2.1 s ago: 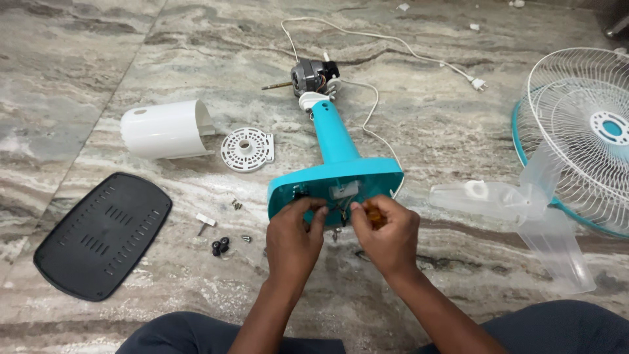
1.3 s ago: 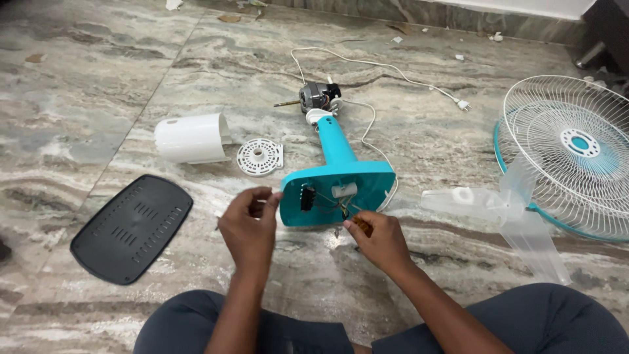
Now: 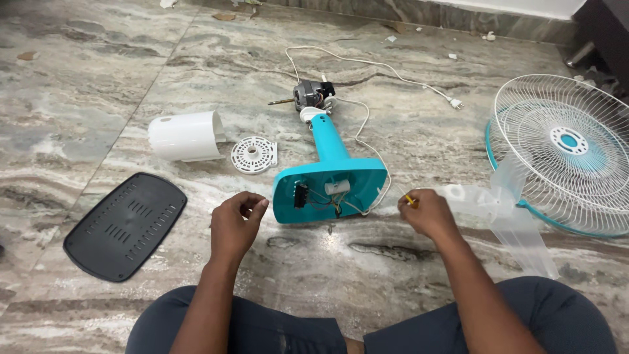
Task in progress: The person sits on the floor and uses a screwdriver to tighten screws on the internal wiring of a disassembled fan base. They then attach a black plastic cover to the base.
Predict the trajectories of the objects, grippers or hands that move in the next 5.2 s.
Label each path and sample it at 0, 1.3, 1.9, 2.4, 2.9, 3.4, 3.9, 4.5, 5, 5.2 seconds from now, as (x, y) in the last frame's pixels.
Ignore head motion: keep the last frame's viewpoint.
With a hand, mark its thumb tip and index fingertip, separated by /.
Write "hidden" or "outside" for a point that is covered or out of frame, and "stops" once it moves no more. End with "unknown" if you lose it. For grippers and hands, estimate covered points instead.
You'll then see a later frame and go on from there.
black plastic base cover: (126, 226) (126, 226) (106, 208) (115, 194) (209, 205) (299, 203) (327, 219) (333, 217) (335, 204) (334, 198)
orange-handled screwdriver: (410, 201) (348, 222) (349, 225) (350, 227) (360, 215) (381, 206) (401, 197) (407, 199) (405, 188) (406, 184)
left hand: (265, 202)/(261, 202) (179, 207)/(166, 205) (137, 189)/(123, 193) (23, 203)/(47, 188) (148, 201)/(164, 193) (239, 219)/(247, 211) (266, 228)/(264, 221) (275, 233)/(272, 221) (278, 217)/(273, 207) (276, 210)/(272, 202)
right hand: (399, 206)/(401, 205) (343, 229)/(343, 224) (343, 232)/(344, 226) (345, 232)/(344, 224) (340, 218)/(340, 230) (356, 213)/(366, 217) (378, 202)/(381, 193) (382, 199)/(392, 187) (387, 184)/(394, 172) (387, 181)/(395, 171)

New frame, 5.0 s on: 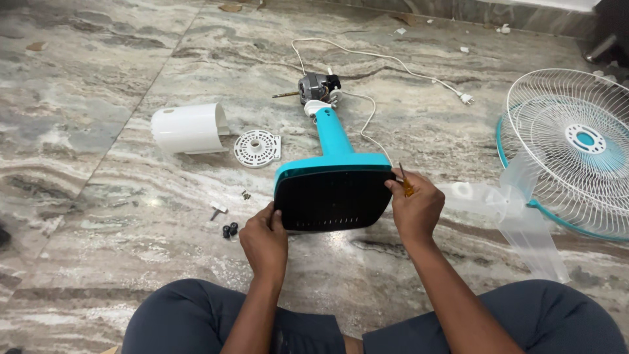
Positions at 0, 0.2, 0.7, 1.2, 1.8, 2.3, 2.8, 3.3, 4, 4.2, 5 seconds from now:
black plastic base cover: (334, 200) (333, 193) (331, 189) (331, 189) (315, 204) (255, 200) (256, 197) (261, 199) (312, 226) (314, 220) (320, 195)
orange-handled screwdriver: (406, 184) (407, 180) (411, 178) (410, 177) (417, 169) (397, 192) (385, 200) (415, 181) (412, 177) (408, 178) (402, 176)
left hand: (276, 211)/(271, 202) (274, 205)/(270, 197) (271, 200)/(268, 194) (271, 200)/(269, 196) (250, 203)/(249, 190) (200, 224)/(202, 208) (201, 221)/(201, 207) (204, 219)/(206, 206) (245, 201)/(258, 188) (248, 200)/(262, 188) (266, 206)/(262, 192)
right hand: (387, 179)/(395, 168) (388, 176)/(396, 166) (391, 172)/(397, 163) (390, 172)/(394, 165) (401, 158)/(392, 173) (385, 199)/(382, 190) (368, 220)/(378, 209) (397, 189)/(402, 184) (396, 175)/(401, 173) (393, 176)/(405, 170) (389, 181)/(380, 177)

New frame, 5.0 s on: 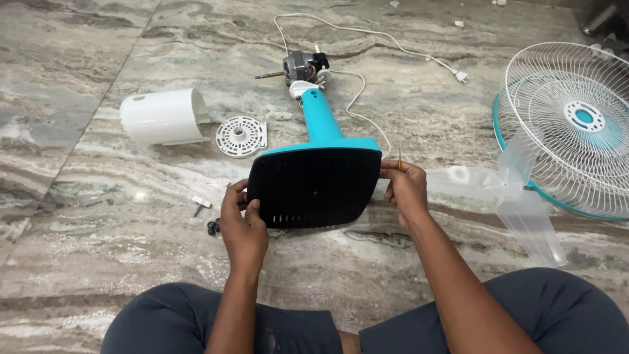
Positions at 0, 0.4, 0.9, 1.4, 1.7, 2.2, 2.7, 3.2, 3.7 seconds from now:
orange-handled screwdriver: (400, 165) (390, 168) (387, 176) (388, 175) (389, 172) (389, 174) (400, 169) (395, 171) (394, 169)
left hand: (255, 203)/(250, 187) (252, 203)/(246, 196) (244, 199)/(239, 191) (244, 196)/(233, 177) (247, 192)/(239, 177) (254, 195)/(238, 170) (262, 197)/(254, 182) (259, 194)/(253, 192) (258, 192)/(250, 189)
right hand: (385, 171)/(377, 167) (379, 161)/(370, 178) (357, 183)/(365, 173) (358, 182)/(366, 178) (360, 178)/(368, 177) (360, 176)/(369, 176) (371, 168)/(379, 170) stops

